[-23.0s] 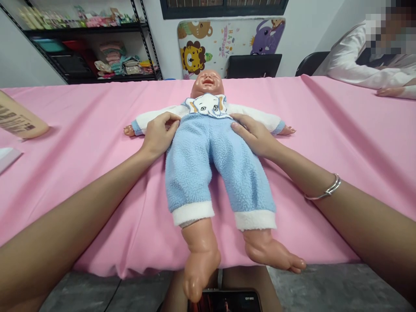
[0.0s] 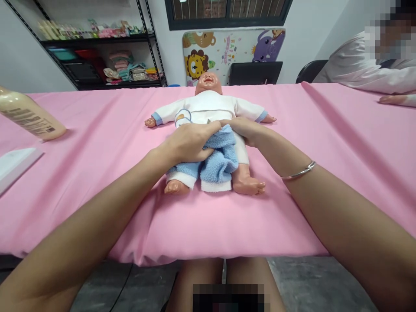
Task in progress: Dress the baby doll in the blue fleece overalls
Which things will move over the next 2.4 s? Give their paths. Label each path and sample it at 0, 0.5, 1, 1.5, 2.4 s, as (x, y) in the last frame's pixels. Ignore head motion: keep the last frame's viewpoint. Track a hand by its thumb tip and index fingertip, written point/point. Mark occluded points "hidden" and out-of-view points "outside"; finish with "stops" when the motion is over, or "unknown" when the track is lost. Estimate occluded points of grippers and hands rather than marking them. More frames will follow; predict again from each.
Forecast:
left hand: (210, 151)/(218, 137) (209, 142)/(220, 138) (218, 144)/(222, 139) (218, 142)/(219, 131) (209, 120)/(203, 124)

